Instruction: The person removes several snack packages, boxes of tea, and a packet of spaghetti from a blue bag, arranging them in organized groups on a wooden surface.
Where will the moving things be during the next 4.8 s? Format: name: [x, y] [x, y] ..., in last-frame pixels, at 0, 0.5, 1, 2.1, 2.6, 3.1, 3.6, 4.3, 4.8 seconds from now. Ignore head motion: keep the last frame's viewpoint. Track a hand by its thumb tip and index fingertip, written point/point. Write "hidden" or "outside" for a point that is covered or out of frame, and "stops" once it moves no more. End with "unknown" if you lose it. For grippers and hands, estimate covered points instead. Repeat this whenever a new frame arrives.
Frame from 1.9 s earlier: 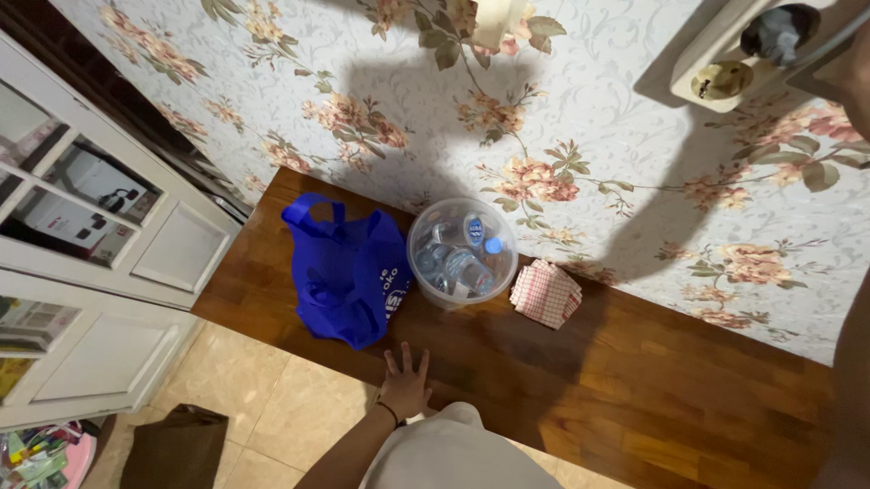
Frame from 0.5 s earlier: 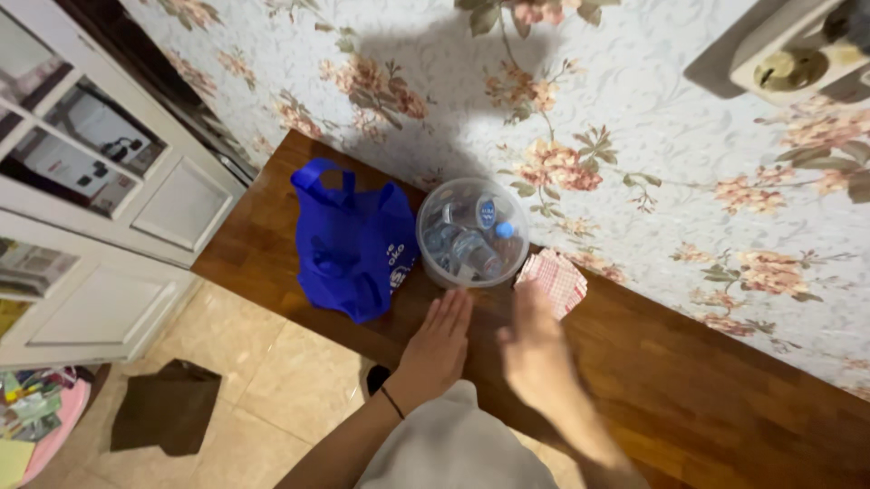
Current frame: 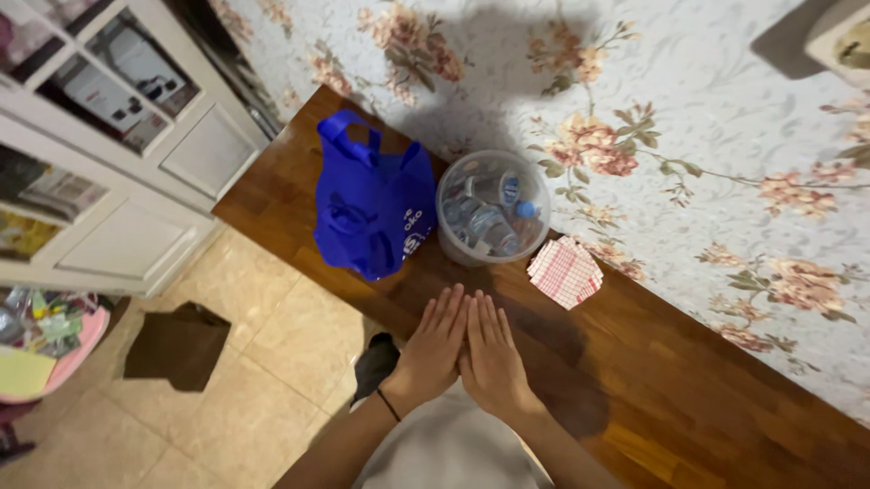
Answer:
blue fabric tote bag: [372, 204] [372, 204] [361, 215] [333, 213] [362, 218] [357, 228] [363, 216] [371, 221] [376, 227]
strip of yellow snack sachets: hidden hidden hidden [94, 112] [94, 112] [94, 112] [94, 112] [238, 164] [153, 118]
left hand: [459, 348]/[464, 296] [368, 274]/[362, 243] [361, 288]/[363, 271] [224, 180]/[217, 153] [306, 248]/[305, 206] [295, 236]/[291, 202] [316, 184]/[324, 131] [280, 181]/[287, 150] [286, 193]/[286, 154]
right hand: [464, 349]/[474, 300] [415, 340]/[421, 310] [347, 272]/[347, 253] [366, 240]/[387, 214] [336, 240]/[347, 218] [364, 350]/[366, 326] [353, 250]/[365, 196] [379, 228]/[363, 194] [382, 231]/[370, 192]

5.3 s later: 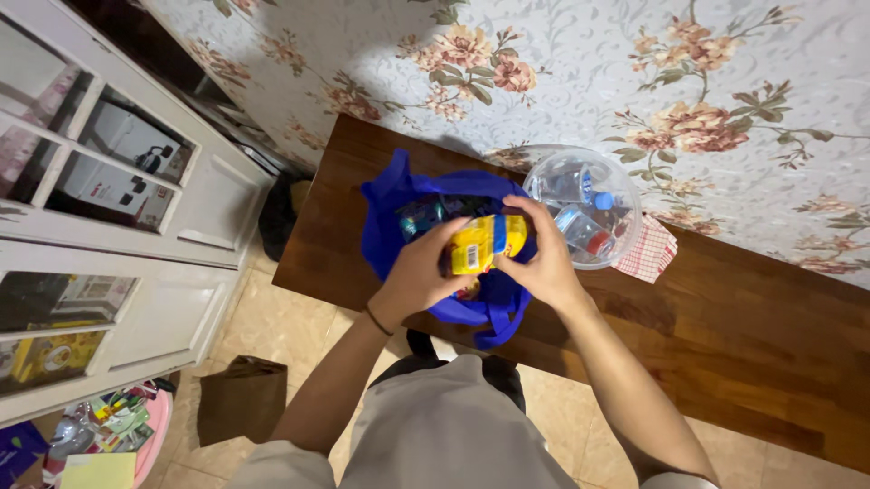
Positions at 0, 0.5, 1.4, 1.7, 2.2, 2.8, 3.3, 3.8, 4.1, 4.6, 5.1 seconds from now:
blue fabric tote bag: [446, 244] [446, 244] [446, 244] [446, 244] [446, 244] [458, 260] [441, 260] [440, 259] [442, 258] [450, 255] [442, 244]
strip of yellow snack sachets: [485, 243] [442, 260] [652, 310] [664, 339] [647, 340] [629, 347] stops
strip of yellow snack sachets: hidden hidden hidden [509, 284] [509, 284] [522, 323] [501, 317] [566, 323] [570, 305] [577, 307] [594, 306]
left hand: [475, 278]/[462, 218] [423, 286]/[410, 235] [513, 320]/[507, 260] [559, 348]/[576, 304] [561, 339]/[553, 305] [479, 320]/[474, 337] [445, 326]/[447, 351] [438, 316]/[438, 339] [453, 316]/[448, 339] [476, 290]/[485, 258] [466, 271]/[470, 252]
right hand: [498, 257]/[511, 202] [472, 272]/[483, 218] [703, 323]/[692, 294] [666, 348]/[665, 332] [643, 331]/[649, 318] [504, 325]/[503, 304] [480, 334]/[486, 298] [575, 336]/[576, 306] [616, 326]/[627, 297] [617, 316]/[622, 295] [495, 291]/[490, 269]

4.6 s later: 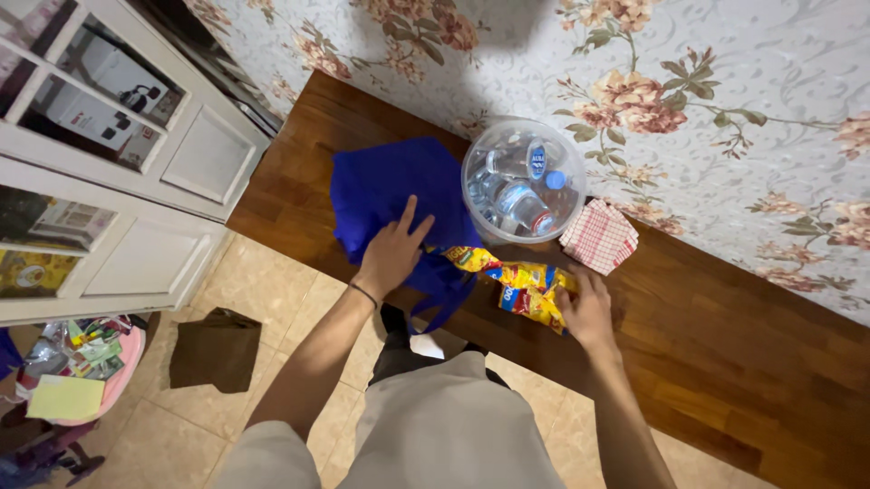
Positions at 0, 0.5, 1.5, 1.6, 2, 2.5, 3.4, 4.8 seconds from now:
red and white checkered cloth: [600, 236] [600, 236] [600, 236] [600, 236] [600, 236] [600, 236] [683, 282] [728, 339]
strip of yellow snack sachets: [533, 306] [533, 306] [533, 306] [533, 306] [533, 306] [575, 302] [574, 307] [652, 279]
strip of yellow snack sachets: [506, 270] [510, 266] [501, 250] [531, 256] [587, 276] [569, 278] [574, 266] [665, 242]
left hand: [416, 250]/[428, 217] [410, 231]/[416, 211] [407, 199]/[421, 171] [409, 202]/[420, 174] [453, 243]/[451, 221] [537, 300]/[513, 259] [532, 305]/[514, 260] [630, 281]/[624, 234]
right hand: [560, 288]/[568, 267] [433, 251]/[431, 228] [501, 277]/[516, 247] [532, 278]/[556, 251] [607, 286]/[624, 262] [590, 286]/[591, 281] [646, 302]/[673, 282] [645, 317]/[681, 274]

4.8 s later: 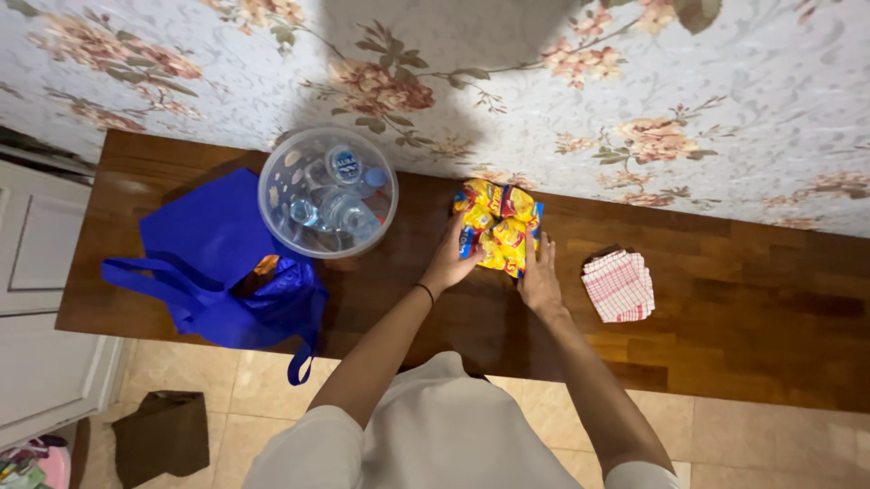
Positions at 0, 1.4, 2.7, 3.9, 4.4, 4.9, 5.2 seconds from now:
blue fabric tote bag: [228, 265] [204, 253] [189, 245] [193, 256] stops
strip of yellow snack sachets: [495, 246] [435, 235] [435, 235] [479, 232] [485, 232] [482, 223] [500, 226]
strip of yellow snack sachets: [500, 205] [413, 193] [413, 193] [475, 188] stops
green and white noodle packet: hidden [171, 241] [179, 270] [409, 218] [416, 205] stops
left hand: [483, 251]/[464, 208] [102, 257]/[81, 218] [104, 251]/[97, 216] [399, 231]/[389, 215] [412, 225]/[392, 206] [389, 278]/[382, 261] [270, 281]/[264, 268]
right hand: [518, 278]/[532, 229] [203, 239]/[190, 201] [197, 312]/[224, 247] [444, 251]/[500, 209] [451, 254]/[501, 205] [463, 240]/[515, 207] [397, 240]/[404, 226]

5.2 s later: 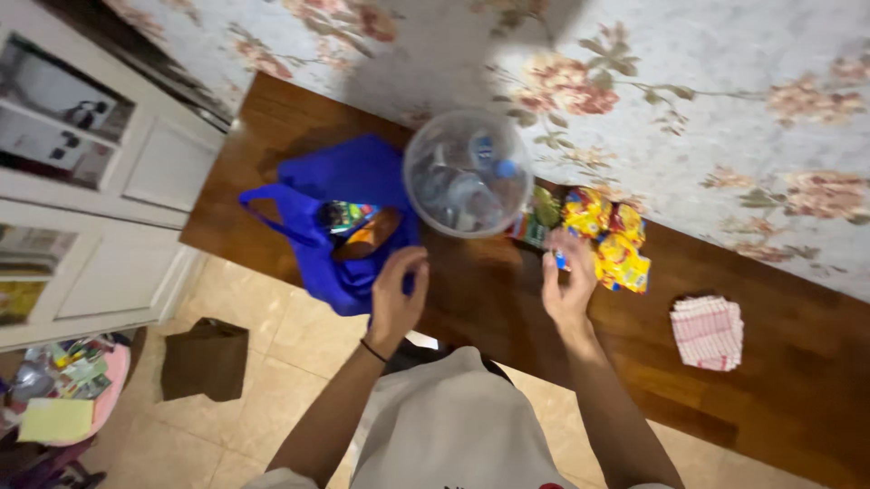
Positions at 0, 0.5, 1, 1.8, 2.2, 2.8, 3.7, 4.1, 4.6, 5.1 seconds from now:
blue fabric tote bag: [340, 221] [345, 230] [378, 257] [362, 286] [395, 272] [464, 197] [465, 165] [453, 184] [458, 200] [466, 194]
clear plastic bucket of bottles: [468, 174] [468, 174] [491, 177] [312, 114] stops
left hand: [423, 265]/[422, 252] [301, 225]/[275, 200] [351, 321]/[341, 315] [374, 326]/[369, 327] [369, 278]/[369, 275] [410, 159]/[415, 153] [425, 200]/[425, 147] [416, 215]/[435, 207] [407, 208]/[421, 178] [404, 203]/[417, 168]
right hand: [547, 256]/[558, 244] [456, 223]/[500, 196] [521, 211]/[545, 192] [347, 170]/[368, 141] [448, 271]/[455, 255] [541, 202]/[555, 192] [500, 194]/[524, 141] [476, 201]/[492, 163] [439, 222]/[429, 214] [446, 219]/[437, 210]

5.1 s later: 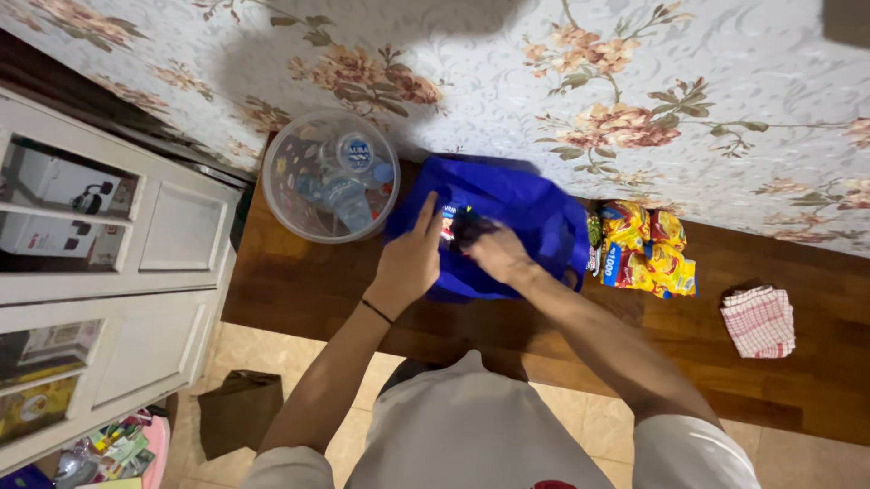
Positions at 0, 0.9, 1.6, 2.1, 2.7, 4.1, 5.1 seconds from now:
small red sachet: [453, 227] [579, 279] [735, 335] [747, 266] [768, 249] stops
small red sachet: hidden [534, 263] [613, 300] [689, 337] [720, 300] [765, 254] [765, 254]
left hand: [430, 246]/[438, 211] [529, 260]/[521, 257] [604, 306]/[602, 297] [681, 335]/[682, 327] [715, 303]/[716, 294] [746, 317]/[749, 287] [476, 264]/[470, 246]
right hand: [470, 251]/[459, 244] [583, 271]/[582, 266] [754, 324]/[762, 309] [759, 258]/[754, 263] [769, 269]/[764, 266] [777, 300]/[795, 278] [572, 291]/[568, 282]

